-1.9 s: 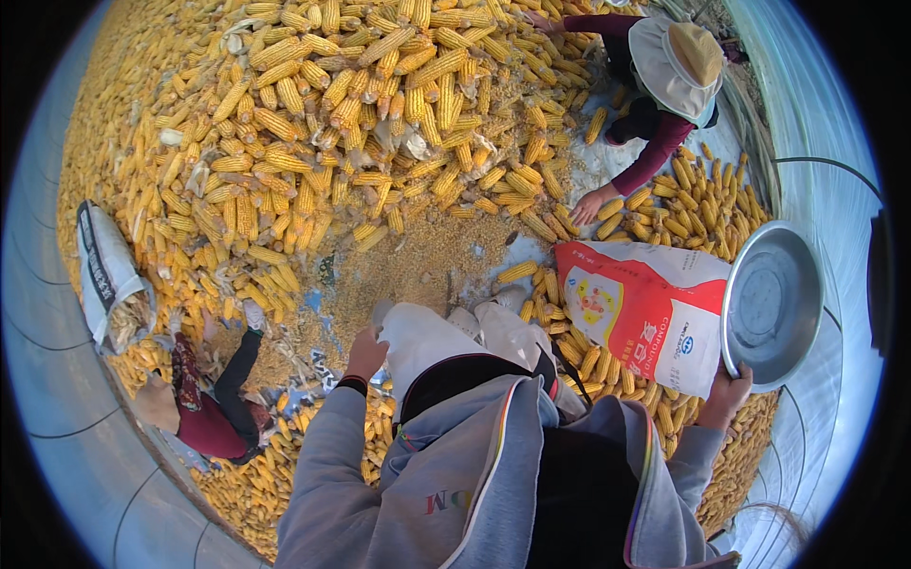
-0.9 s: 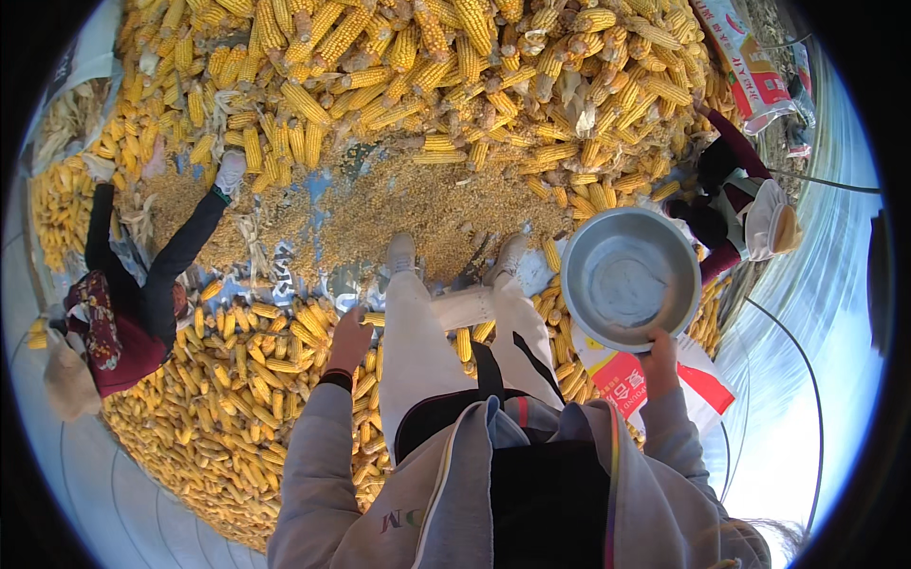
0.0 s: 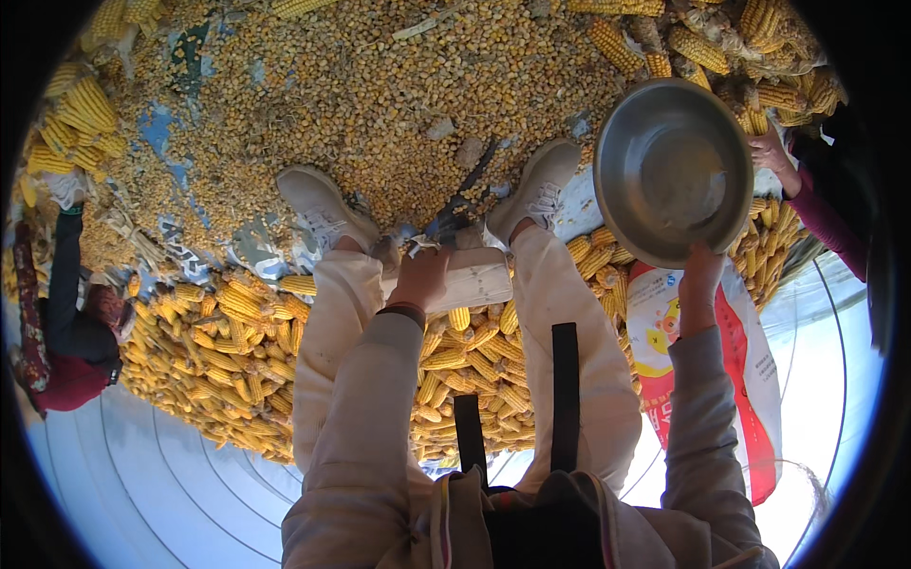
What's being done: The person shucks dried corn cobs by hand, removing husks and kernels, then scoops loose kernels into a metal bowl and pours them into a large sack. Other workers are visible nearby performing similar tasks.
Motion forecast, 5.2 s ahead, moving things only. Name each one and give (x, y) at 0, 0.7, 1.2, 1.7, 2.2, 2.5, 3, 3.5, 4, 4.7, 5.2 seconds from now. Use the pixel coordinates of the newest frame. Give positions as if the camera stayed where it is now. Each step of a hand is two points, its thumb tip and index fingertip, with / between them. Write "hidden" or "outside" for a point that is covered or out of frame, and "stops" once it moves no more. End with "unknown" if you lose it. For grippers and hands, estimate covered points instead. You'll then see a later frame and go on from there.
metal bowl: (673, 172) (671, 177) (662, 157) (683, 121) (659, 128) (644, 134) (604, 124) (595, 123) (596, 120) (599, 117) (604, 113)
small wooden stool: (458, 280) (434, 306) hidden hidden hidden hidden hidden hidden hidden hidden hidden
left hand: (439, 281)/(444, 253) (437, 309)/(441, 288) (424, 263)/(420, 253) (363, 107)/(352, 76) (429, 153)/(454, 142) (364, 95)/(363, 69) (294, 80)/(260, 75) (422, 58)/(392, 32) (359, 33)/(329, 20) (562, 137)/(557, 91) (323, 142)/(286, 146)
right hand: (695, 239)/(699, 227) (691, 250)/(700, 234) (679, 215)/(686, 197) (722, 153)/(726, 136) (702, 176)/(703, 152) (693, 185)/(689, 160) (638, 164)/(634, 137) (620, 160)/(636, 138) (621, 170)/(644, 140) (637, 159)/(636, 137) (647, 166)/(645, 139)

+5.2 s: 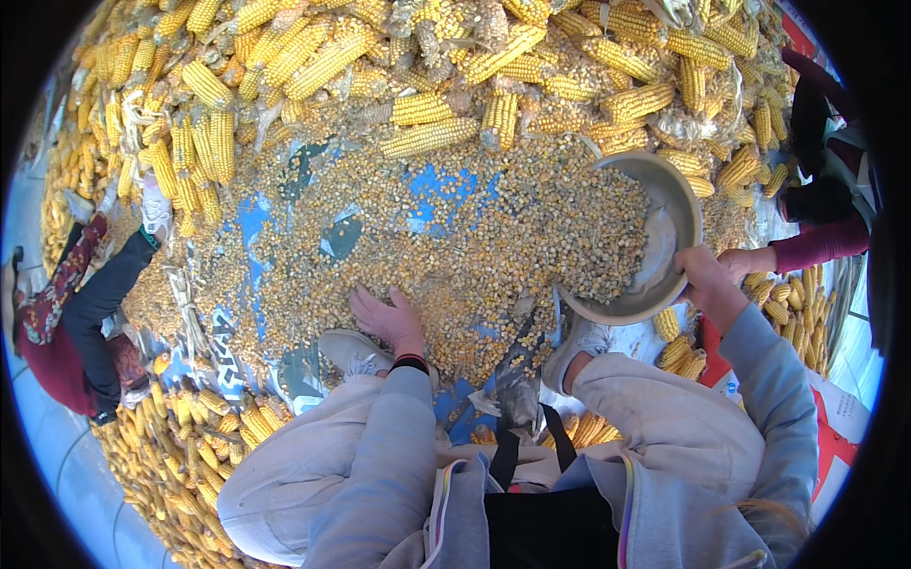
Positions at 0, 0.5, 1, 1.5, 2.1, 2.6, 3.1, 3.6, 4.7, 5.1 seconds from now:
left hand: (393, 288)/(359, 282) (572, 245)/(540, 219) (293, 286)/(278, 295) (379, 214)/(351, 198) (379, 189)/(359, 171) (433, 209)/(406, 187) (587, 230)/(565, 211) (477, 181)/(445, 168) (482, 287)/(457, 261) (577, 244)/(562, 219)
right hand: (672, 265)/(665, 249) (676, 272)/(668, 264) (683, 274)/(682, 268) (687, 274)/(683, 271) (687, 279)/(679, 274) (675, 286)/(667, 277) (664, 279)/(659, 269) (660, 285)/(660, 279) (666, 282)/(662, 272) (664, 289)/(662, 284)

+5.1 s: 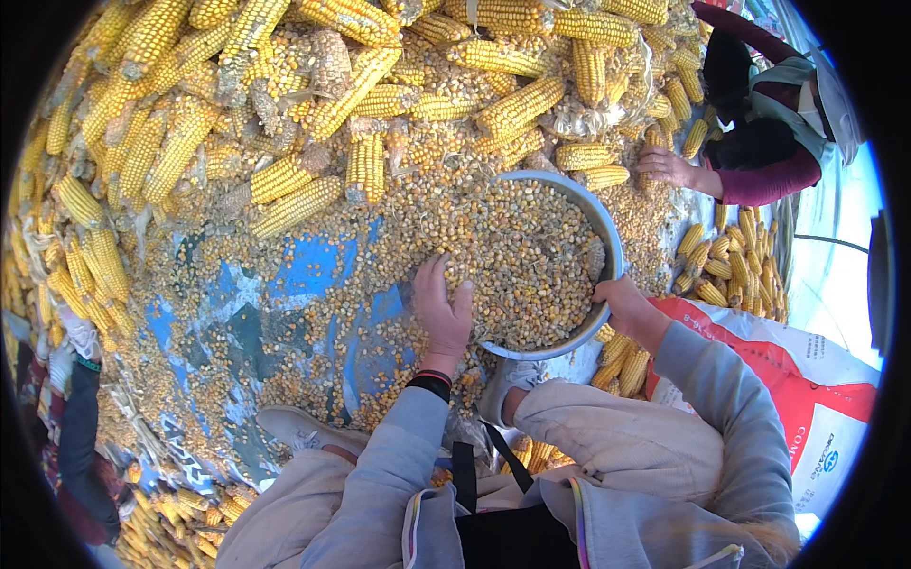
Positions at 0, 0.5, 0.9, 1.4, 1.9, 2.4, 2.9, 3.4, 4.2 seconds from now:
metal bowl: (535, 265) (530, 269) (522, 264) (521, 269) (518, 289) (508, 293) (657, 351) hidden (824, 454)
left hand: (480, 283)/(459, 258) (404, 229)/(372, 208) (556, 245)/(544, 226) (330, 268)/(326, 246) (390, 253)/(396, 230) (243, 534)/(239, 508) (310, 493)/(307, 462) (857, 374)/(828, 351) unknown
right hand: (589, 292)/(587, 288) (584, 304)/(583, 297) (576, 301)/(573, 292) (576, 308)/(568, 298) (579, 325)/(575, 321) (561, 340)/(556, 332) (675, 469)/(668, 455) unknown

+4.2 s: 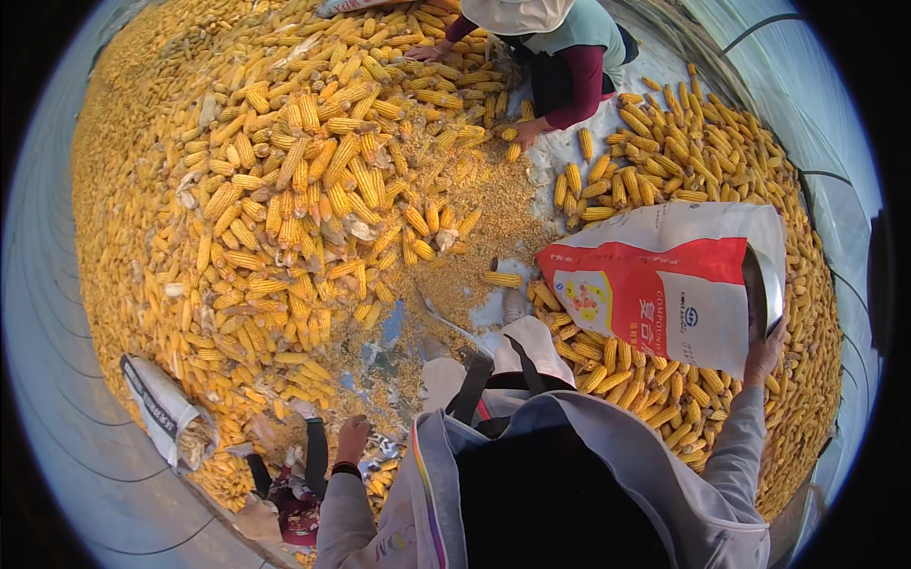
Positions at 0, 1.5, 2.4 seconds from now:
metal bowl: (762, 294) (415, 311) (389, 342)
left hand: (367, 422)/(365, 416) (428, 483)/(433, 479) (398, 443)/(397, 436)
right hand: (771, 333)/(786, 316) (449, 329)/(454, 317) (415, 339)/(420, 341)

